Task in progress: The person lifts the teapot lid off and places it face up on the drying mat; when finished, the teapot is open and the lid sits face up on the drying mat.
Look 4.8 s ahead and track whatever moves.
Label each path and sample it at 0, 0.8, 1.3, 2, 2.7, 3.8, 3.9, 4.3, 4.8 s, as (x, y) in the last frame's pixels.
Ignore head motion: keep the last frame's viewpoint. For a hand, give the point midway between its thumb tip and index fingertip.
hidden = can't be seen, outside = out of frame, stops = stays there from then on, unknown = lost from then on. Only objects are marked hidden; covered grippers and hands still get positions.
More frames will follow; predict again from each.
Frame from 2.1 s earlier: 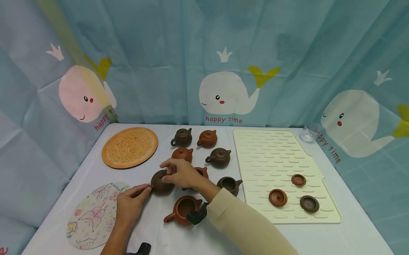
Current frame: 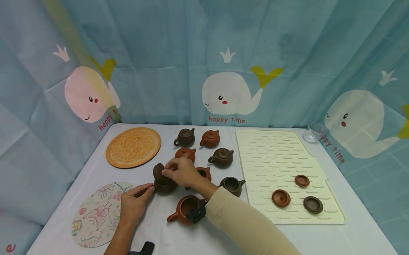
dark brown teapot lid: (159, 172) (168, 164) (179, 159) (206, 157) (238, 158) (270, 163) (271, 164) (274, 166) (275, 171)
right hand: (158, 173) (165, 160) (173, 157) (200, 158) (233, 158) (266, 163) (267, 163) (270, 164) (271, 169)

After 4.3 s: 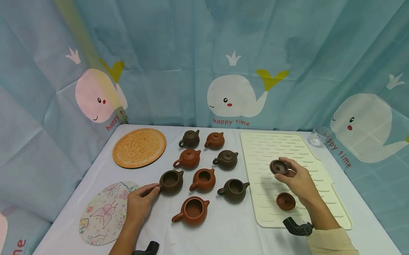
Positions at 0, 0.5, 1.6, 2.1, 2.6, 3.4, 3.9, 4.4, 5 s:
dark brown teapot lid: (279, 168) (280, 173) (278, 179) stops
left hand: (153, 188) (153, 188) (153, 188) (149, 174) (173, 156) (206, 148) (213, 152) (214, 156) (214, 159)
right hand: (274, 167) (276, 172) (274, 178) (280, 171) (274, 156) (244, 144) (228, 148) (225, 152) (224, 155)

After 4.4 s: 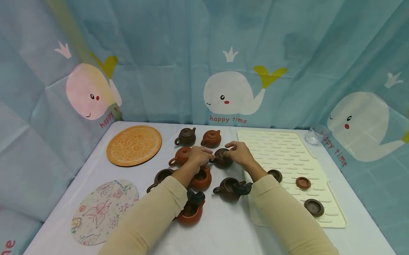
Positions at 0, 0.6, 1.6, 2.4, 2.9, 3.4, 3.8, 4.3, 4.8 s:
small dark brown teapot lid: (222, 153) (221, 153) (225, 149) (231, 142) (246, 141) (271, 141) (282, 142) (292, 147) (296, 155)
right hand: (221, 151) (220, 153) (224, 150) (229, 138) (241, 140) (264, 142) (276, 144) (286, 149) (290, 155)

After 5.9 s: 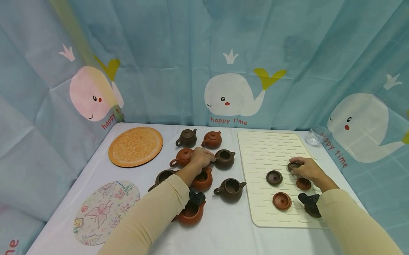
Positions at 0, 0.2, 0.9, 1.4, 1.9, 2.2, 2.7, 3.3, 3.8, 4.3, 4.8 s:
left hand: (211, 159) (211, 160) (211, 160) (211, 159) (209, 154) (207, 148) (194, 141) (176, 146) (170, 152) (169, 158) (171, 161)
right hand: (289, 168) (289, 168) (288, 167) (291, 164) (293, 160) (293, 157) (291, 153) (281, 153) (268, 153) (255, 152) (240, 146)

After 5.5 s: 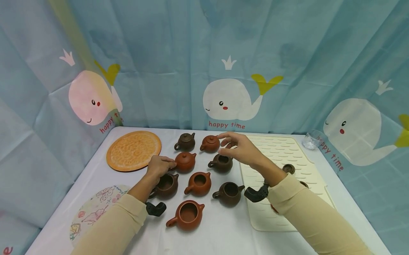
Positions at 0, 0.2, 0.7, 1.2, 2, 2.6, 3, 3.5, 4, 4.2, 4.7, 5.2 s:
red clay teapot lid: (184, 157) (184, 157) (184, 157) (184, 157) (182, 157) (182, 155) (183, 152) (189, 148) (196, 143) (200, 144) (221, 145) (235, 144)
right hand: (214, 145) (206, 146) (192, 149) (180, 155) (178, 157) (180, 154) (184, 153) (187, 143) (191, 143) (195, 143) (215, 146) (230, 144)

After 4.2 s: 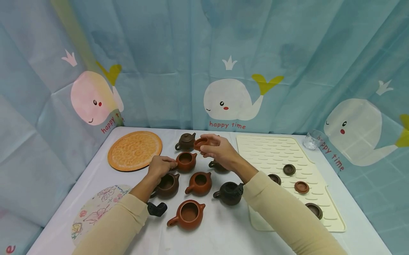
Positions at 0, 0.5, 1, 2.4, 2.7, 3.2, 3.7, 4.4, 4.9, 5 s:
red clay teapot lid: (201, 144) (222, 144) (236, 143) (263, 157) (264, 160) (263, 162) stops
left hand: (171, 165) (171, 164) (171, 164) (171, 164) (171, 164) (171, 164) (171, 164) (170, 150) (182, 140) (185, 141)
right hand: (196, 142) (216, 146) (231, 144) (259, 156) (260, 159) (260, 162) (261, 163) (271, 149) (260, 137) (256, 136)

